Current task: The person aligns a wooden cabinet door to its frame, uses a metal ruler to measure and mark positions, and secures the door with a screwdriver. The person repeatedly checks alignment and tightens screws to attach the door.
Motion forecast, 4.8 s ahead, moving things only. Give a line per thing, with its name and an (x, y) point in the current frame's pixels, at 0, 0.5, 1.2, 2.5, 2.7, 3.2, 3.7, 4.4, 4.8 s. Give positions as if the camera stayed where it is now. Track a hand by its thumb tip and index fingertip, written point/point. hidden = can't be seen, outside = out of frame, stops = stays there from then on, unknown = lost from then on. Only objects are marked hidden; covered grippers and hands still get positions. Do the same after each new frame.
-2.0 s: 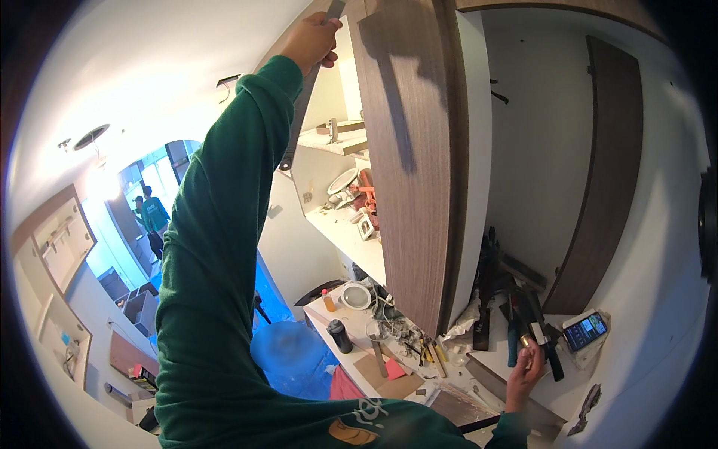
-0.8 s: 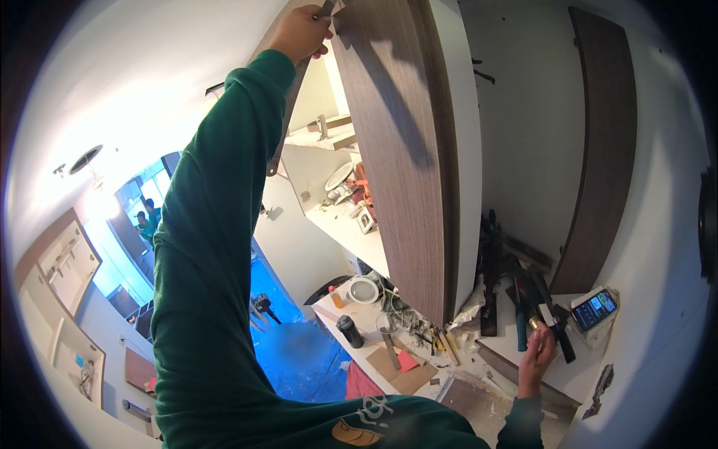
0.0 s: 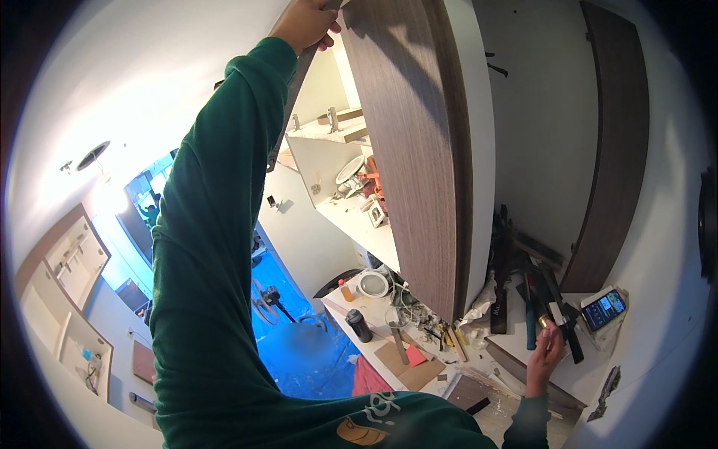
steel ruler: (295, 84) (300, 73) (309, 83) (312, 86) (315, 91) (324, 120) (320, 87) (344, 100) (319, 89)
left hand: (335, 12)/(338, 15) (337, 12)/(337, 16) (340, 9)/(337, 20) (355, 0)/(350, 11) outside/(363, 3) outside outside/(353, 4) outside outside/(351, 8)

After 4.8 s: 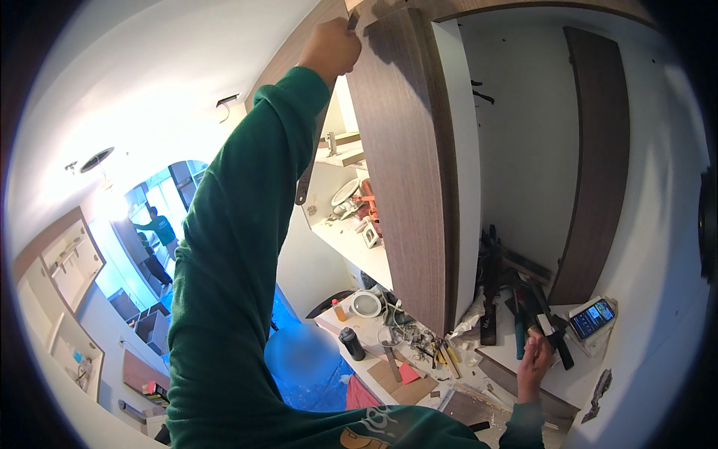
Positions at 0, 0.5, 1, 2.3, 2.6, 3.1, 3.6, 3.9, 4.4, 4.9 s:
steel ruler: (323, 114) (335, 115) (325, 112) (359, 110) (335, 115) (318, 104) (326, 101) (326, 102) (321, 93) (355, 105)
left hand: (353, 32)/(355, 39) (379, 25)/(374, 34) (360, 26)/(358, 36) (379, 18)/(376, 29) (344, 44)/(345, 54) (344, 34)/(342, 45) (372, 16)/(370, 35) (372, 15)/(372, 28) (361, 12)/(358, 27) (387, 10)/(386, 19)

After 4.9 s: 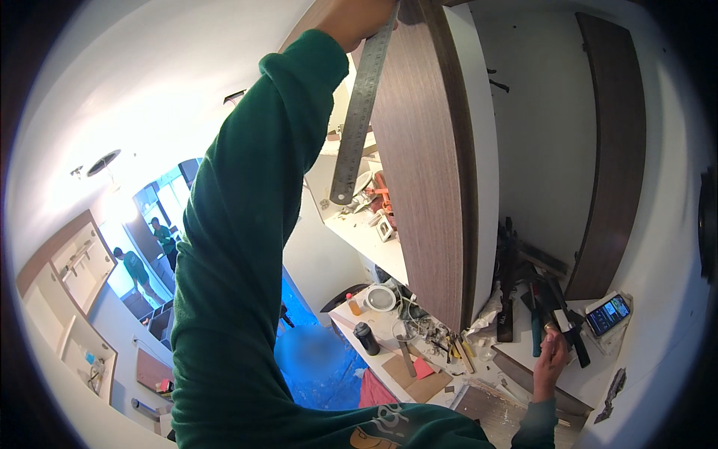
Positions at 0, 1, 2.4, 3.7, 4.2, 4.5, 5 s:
steel ruler: (363, 95) (333, 107) (321, 114) (452, 245) (463, 275) (454, 281) (446, 284)
left hand: outside/(391, 6) (354, 26)/(343, 36) (338, 33)/(329, 43) (476, 156)/(465, 175) (450, 239)/(463, 246) (424, 253)/(442, 236) (405, 238)/(435, 250)
right hand: (550, 336)/(547, 334) (551, 338)/(548, 335) (552, 337)/(550, 335) (546, 328)/(540, 322) (461, 315)/(455, 305) (461, 316)/(467, 295) (458, 319)/(474, 298)

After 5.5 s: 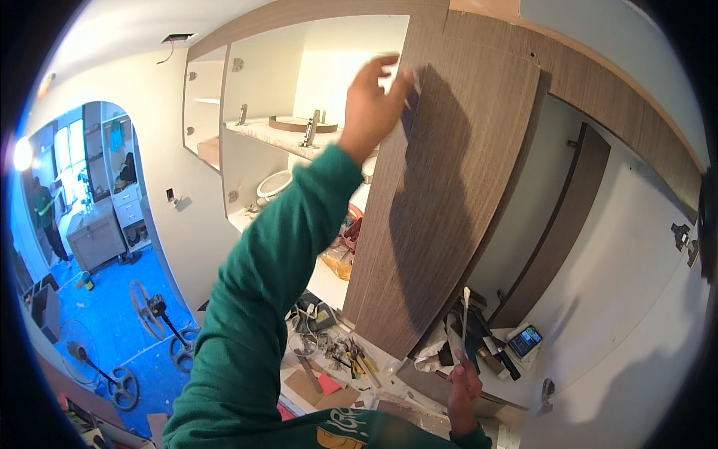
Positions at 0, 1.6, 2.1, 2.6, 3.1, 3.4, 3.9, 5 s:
steel ruler: (464, 332) (455, 355) (479, 331) (400, 300) (408, 212) (471, 184) (476, 169) (548, 157)
left hand: (409, 79)/(395, 64) (392, 60)/(413, 38) (401, 197)/(392, 199) (397, 329)/(406, 327) (401, 253)/(394, 211) (457, 236)/(444, 178) (455, 230)/(456, 178) (465, 272)/(462, 224)
right hand: (457, 366)/(455, 353) (454, 380)/(439, 374) (467, 358)/(455, 362) (400, 345)/(391, 336) (481, 171)/(485, 140) (482, 146)/(502, 103) (517, 121)/(521, 74) (515, 69)/(519, 48)

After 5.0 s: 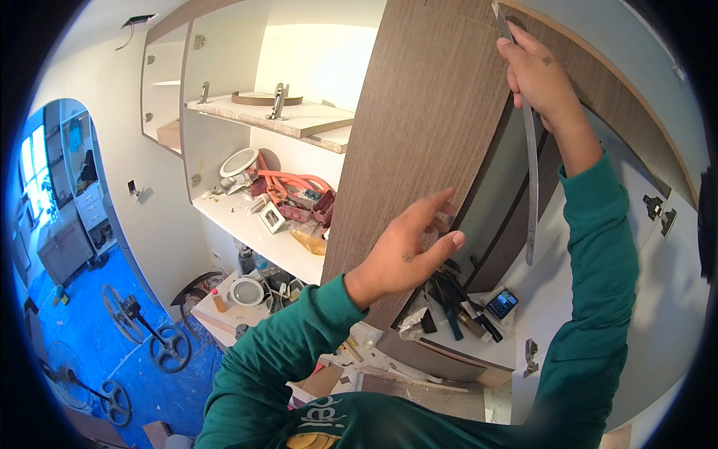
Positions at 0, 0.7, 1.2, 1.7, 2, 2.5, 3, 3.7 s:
steel ruler: (530, 129) (429, 186) (410, 174) (394, 211) (371, 206) (378, 179) (456, 157) (389, 155)
left hand: (455, 237)/(448, 191) (357, 244)/(361, 174) (345, 264)/(349, 251) (335, 290)/(342, 278) (332, 290)/(343, 280) (343, 279)/(343, 247) (429, 286)/(421, 226) (403, 133)/(396, 120)
right hand: (503, 46)/(505, 27) (402, 205)/(377, 201) (390, 217)/(394, 206) (486, 125)/(483, 123) (475, 128)/(469, 122) (464, 108)/(473, 70) (453, 108)/(472, 57) (401, 100)/(434, 45)

